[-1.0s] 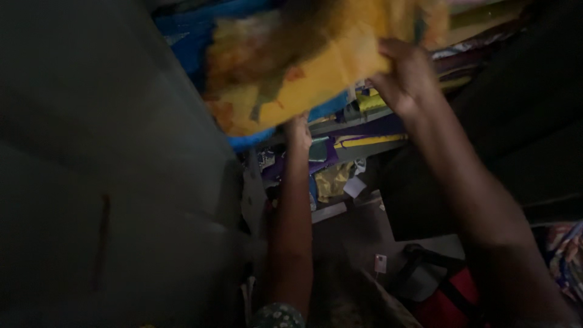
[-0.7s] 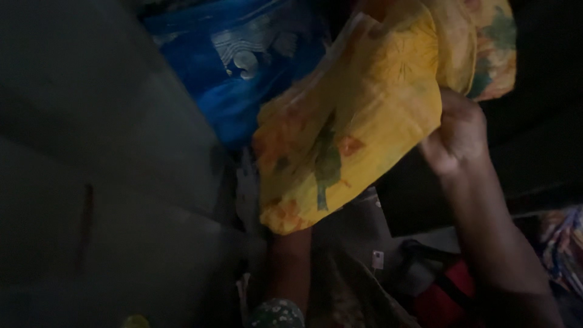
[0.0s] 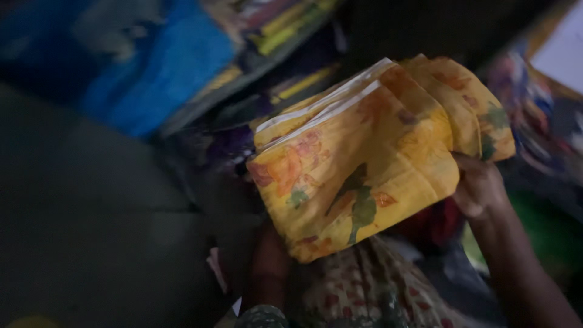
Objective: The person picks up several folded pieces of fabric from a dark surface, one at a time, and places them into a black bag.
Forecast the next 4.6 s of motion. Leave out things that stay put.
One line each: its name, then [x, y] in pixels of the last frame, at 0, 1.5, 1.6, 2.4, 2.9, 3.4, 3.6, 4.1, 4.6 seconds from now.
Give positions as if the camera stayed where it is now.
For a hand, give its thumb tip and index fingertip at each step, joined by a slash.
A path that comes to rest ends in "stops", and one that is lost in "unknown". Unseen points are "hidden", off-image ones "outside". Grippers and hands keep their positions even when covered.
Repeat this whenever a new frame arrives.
yellow floral folded fabric: [378, 155] [582, 218] [572, 221] outside [577, 216] stops
left hand: [311, 159]/[314, 149] [534, 186]/[531, 178] [526, 183]/[510, 180] [552, 204]/[559, 185] [553, 233]/[555, 223] [435, 137]/[437, 135] [370, 116]/[369, 112] [282, 73]/[276, 67] [275, 58]/[277, 45]
right hand: [454, 152]/[437, 143] outside outside outside outside [573, 218]/[568, 208] [516, 183]/[514, 175] [384, 89]/[376, 85] outside/[308, 15]

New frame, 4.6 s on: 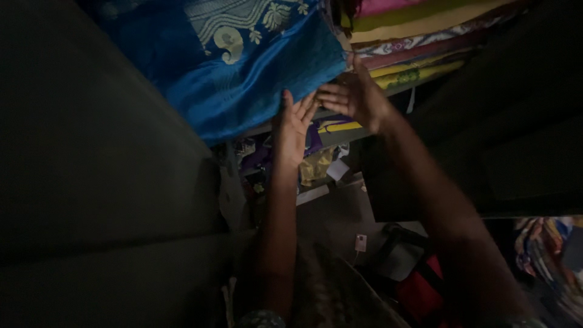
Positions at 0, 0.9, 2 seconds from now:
blue silk folded fabric: [241, 64] [309, 103] outside
left hand: [284, 96]/[296, 85] [270, 111]/[275, 104] [525, 320]/[517, 314]
right hand: [356, 60]/[334, 72] [359, 89]/[366, 49] outside

